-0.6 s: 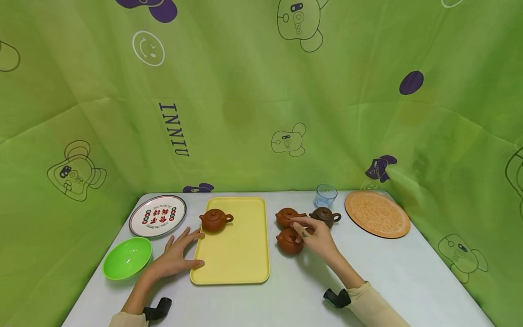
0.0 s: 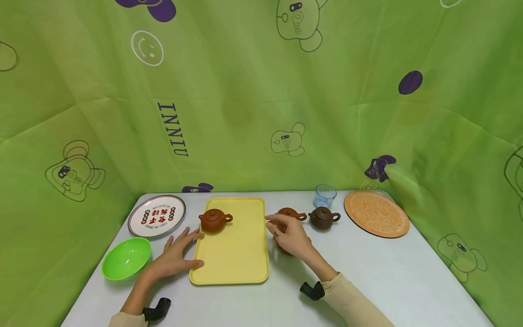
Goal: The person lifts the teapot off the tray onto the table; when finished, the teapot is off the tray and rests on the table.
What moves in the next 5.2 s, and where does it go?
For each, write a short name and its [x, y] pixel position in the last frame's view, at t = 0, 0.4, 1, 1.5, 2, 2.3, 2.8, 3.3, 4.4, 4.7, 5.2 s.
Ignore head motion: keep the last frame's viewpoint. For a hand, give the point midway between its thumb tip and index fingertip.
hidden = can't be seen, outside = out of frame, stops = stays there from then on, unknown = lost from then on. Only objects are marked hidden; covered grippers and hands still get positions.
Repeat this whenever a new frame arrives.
reddish-brown clay teapot: [213, 221] [213, 221] [213, 221] [213, 221] [213, 221] [213, 221] [213, 221] [213, 220] [219, 217] [223, 216] [243, 222]
right hand: [265, 223] [250, 220] [232, 217] [232, 215] [229, 213] [227, 215] [224, 217] [225, 216] [232, 212] [237, 210] [258, 216]

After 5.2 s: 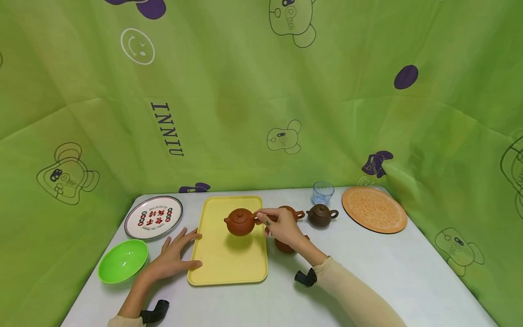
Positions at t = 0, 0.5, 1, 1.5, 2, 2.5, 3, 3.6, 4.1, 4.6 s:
reddish-brown clay teapot: [240, 222] [262, 221] [282, 223] [306, 226] [325, 233] [329, 238] stops
right hand: [255, 216] [277, 215] [298, 220] [324, 223] [342, 229] [346, 234] stops

